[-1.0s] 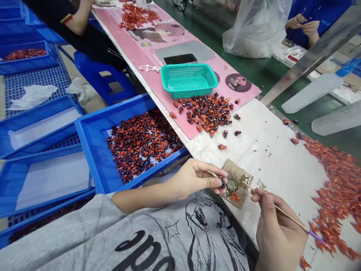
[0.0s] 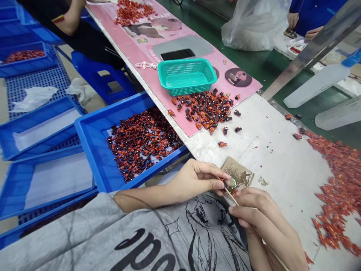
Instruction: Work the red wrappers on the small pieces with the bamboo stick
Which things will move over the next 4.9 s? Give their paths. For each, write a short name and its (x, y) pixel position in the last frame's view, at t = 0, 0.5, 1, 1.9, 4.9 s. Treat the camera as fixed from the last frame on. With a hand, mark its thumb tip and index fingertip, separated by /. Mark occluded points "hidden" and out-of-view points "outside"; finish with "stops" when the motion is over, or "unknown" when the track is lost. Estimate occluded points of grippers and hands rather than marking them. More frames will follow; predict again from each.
bamboo stick with purple end: (254, 227) (284, 228) (283, 229) outside (277, 246)
small dark and red piece: (225, 183) (227, 193) (227, 194) (224, 190) (238, 211)
left hand: (234, 188)/(231, 179) (235, 198)/(232, 187) (237, 204)/(232, 191) (228, 192)/(223, 183) (260, 250)/(241, 209)
right hand: (241, 213)/(230, 217) (260, 211)/(254, 209) (256, 210)/(251, 207) (347, 260)/(330, 240) (237, 207)/(240, 207)

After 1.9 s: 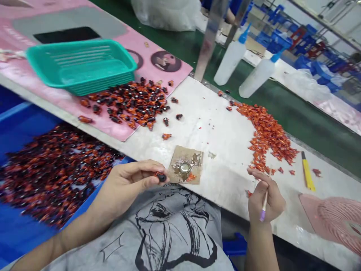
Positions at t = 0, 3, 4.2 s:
bamboo stick with purple end: (265, 203) (180, 208) hidden
small dark and red piece: (161, 177) (142, 197) (120, 233)
small red wrapper: hidden (146, 198) (128, 234)
right hand: (260, 180)/(251, 173) (159, 189)/(135, 193) unknown

